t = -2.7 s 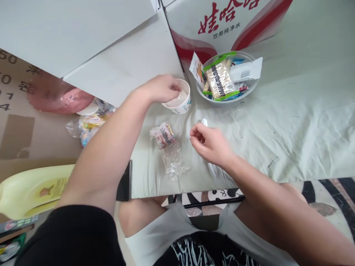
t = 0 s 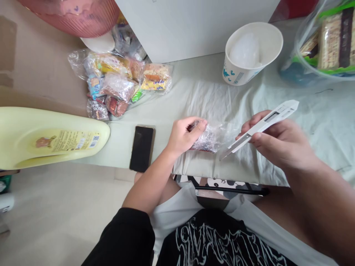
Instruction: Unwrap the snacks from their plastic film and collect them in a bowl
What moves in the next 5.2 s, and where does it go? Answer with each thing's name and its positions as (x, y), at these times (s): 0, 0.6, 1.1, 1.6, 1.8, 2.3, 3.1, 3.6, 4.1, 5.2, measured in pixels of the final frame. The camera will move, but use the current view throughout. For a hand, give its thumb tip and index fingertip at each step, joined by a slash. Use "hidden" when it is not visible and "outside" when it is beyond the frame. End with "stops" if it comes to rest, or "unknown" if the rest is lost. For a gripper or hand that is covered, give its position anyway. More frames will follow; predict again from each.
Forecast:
white utility knife: (262, 127) (257, 133) (266, 140) (258, 145) (280, 124) (284, 134) (234, 111) (228, 112) stops
clear plastic film: (214, 137) (212, 142) (213, 145) (214, 145) (215, 148) (216, 144) (216, 140) (217, 139) (223, 147) (222, 124)
red-brown snack packet: (205, 139) (208, 142) (209, 144) (209, 145) (210, 148) (209, 144) (208, 140) (213, 139) (216, 143) (214, 129)
left hand: (209, 121)/(206, 128) (215, 126)/(212, 132) (216, 127)/(212, 135) (218, 130)/(214, 136) (217, 132)/(215, 139) (214, 124)/(210, 133) (212, 121)/(210, 129) (207, 124)/(215, 120) (215, 134)/(213, 131) (201, 121)/(192, 131)
right hand: (251, 134)/(252, 126) (243, 141)/(248, 131) (253, 142)/(259, 135) (251, 149)/(253, 148) (262, 125)/(270, 125) (261, 124)/(257, 126) (229, 135)/(228, 127) (226, 144)/(223, 134) (243, 153)/(242, 163) (232, 141)/(230, 135)

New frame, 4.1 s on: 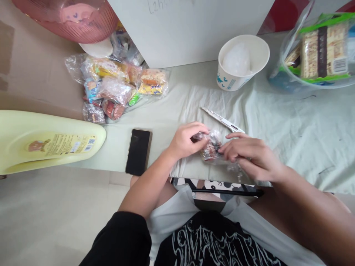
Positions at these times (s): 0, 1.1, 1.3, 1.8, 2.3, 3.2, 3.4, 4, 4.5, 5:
clear plastic film: (217, 150) (215, 128) (217, 126) (215, 124) (214, 127) (213, 131) (212, 132) (200, 151) (199, 151) (197, 149)
red-brown snack packet: (210, 146) (207, 133) (209, 132) (210, 133) (212, 135) (213, 136) (212, 135) (210, 135) (210, 138) (218, 142)
left hand: (209, 138)/(208, 135) (196, 125)/(188, 134) (188, 119)/(186, 120) (192, 126)/(192, 110) (193, 123)/(194, 127) (193, 124)/(193, 128) (189, 119)/(190, 125) (193, 130)/(193, 139) (188, 129)/(181, 131) (191, 121)/(201, 128)
right hand: (235, 156)/(234, 165) (226, 144)/(223, 139) (226, 140)/(221, 130) (234, 134)/(230, 134) (236, 144)/(231, 143) (234, 135)/(229, 139) (234, 136)/(229, 139) (220, 142)/(219, 140) (214, 145)/(212, 132) (213, 150)/(213, 128)

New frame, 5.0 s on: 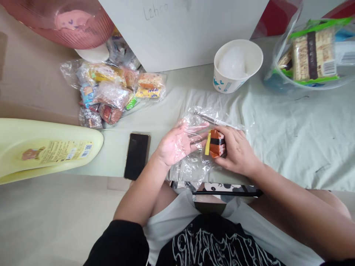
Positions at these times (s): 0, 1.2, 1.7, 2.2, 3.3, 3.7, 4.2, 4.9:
clear plastic film: (197, 151) (212, 141) (211, 142) (211, 142) (210, 134) (210, 139) (211, 132) (202, 133)
red-brown snack packet: (217, 144) outside outside hidden (330, 63) outside (304, 61) (307, 66)
yellow snack packet: (208, 144) outside (353, 56) outside stops
left hand: (190, 124)/(200, 130) (181, 124)/(180, 124) (182, 124)/(180, 125) (182, 123)/(181, 124) (184, 124)/(180, 124) (183, 124)/(181, 124) (185, 124)/(178, 127) (188, 128)/(186, 130)
right hand: (213, 152)/(211, 130) outside (319, 73)/outside unknown

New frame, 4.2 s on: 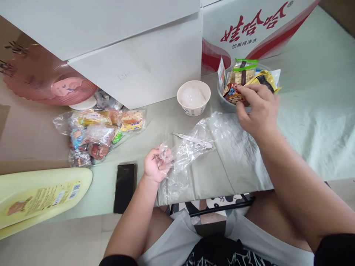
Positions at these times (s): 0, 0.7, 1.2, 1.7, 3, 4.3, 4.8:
clear plastic film: (187, 154) (179, 156) (178, 162) (178, 150) (182, 149) (185, 145) (180, 140)
left hand: (163, 152)/(158, 154) (166, 154)/(165, 156) (151, 146)/(150, 147) (187, 172)/(191, 166) (166, 157)/(169, 159) (153, 148)/(156, 149) (149, 139)/(147, 145)
right hand: (237, 103)/(234, 88) (202, 145)/(192, 141) (203, 149)/(200, 154) (200, 147)/(199, 144) (204, 146)/(204, 149) (212, 136)/(216, 136) (207, 140)/(214, 126)

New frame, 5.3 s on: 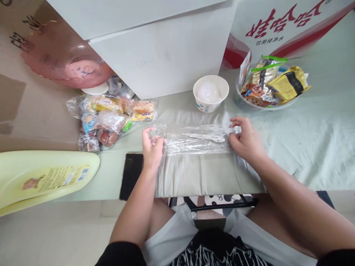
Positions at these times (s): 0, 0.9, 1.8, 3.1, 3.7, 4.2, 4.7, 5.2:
clear plastic film: (195, 140) (196, 144) (204, 155) (201, 160) (203, 158) (182, 127) hidden hidden
red-brown snack packet: (258, 95) (258, 95) (258, 95) (258, 95) (258, 95) (258, 95) (258, 95) outside
yellow snack packet: (290, 84) (290, 84) (290, 84) (290, 84) (290, 84) (290, 84) (290, 84) outside
clear bowl of snacks: (268, 86) (268, 86) (268, 86) (268, 86) (268, 86) (268, 86) (267, 82) outside
white paper cup with blue print: (211, 93) (211, 93) (211, 93) (211, 93) (211, 93) (211, 93) (209, 90) (293, 70)
left hand: (161, 137)/(154, 130) (189, 152)/(194, 140) (178, 142)/(191, 139) (192, 152)/(190, 162) (199, 159)/(202, 149) (175, 126)/(168, 112) (218, 104)/(215, 101) (285, 87)/(286, 88)
right hand: (231, 135)/(229, 122) (205, 161)/(203, 161) (217, 148)/(215, 139) (216, 150)/(216, 160) (200, 164)/(202, 159) (242, 121)/(239, 115) (263, 108)/(261, 106) (352, 126)/(350, 131)

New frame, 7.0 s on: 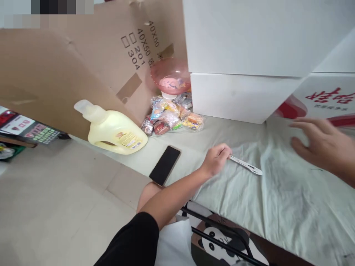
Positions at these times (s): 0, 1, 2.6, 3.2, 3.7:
pink plastic bowl: (172, 77) (207, 131) (281, 154) stops
white paper cup with blue print: (169, 95) (169, 95) (167, 92) (245, 134) (245, 134)
film-wrapped orange and yellow snack bundle: (194, 121) (194, 121) (194, 121) (194, 121) (211, 132)
left hand: (232, 150)/(233, 158) (218, 161)/(219, 164) (220, 165)/(221, 170) (206, 147)/(202, 154) (193, 138)/(191, 144)
right hand: (290, 137)/(286, 127) (212, 159)/(209, 159) (163, 101)/(164, 99) (195, 127)/(193, 118) (205, 131)/(205, 125)

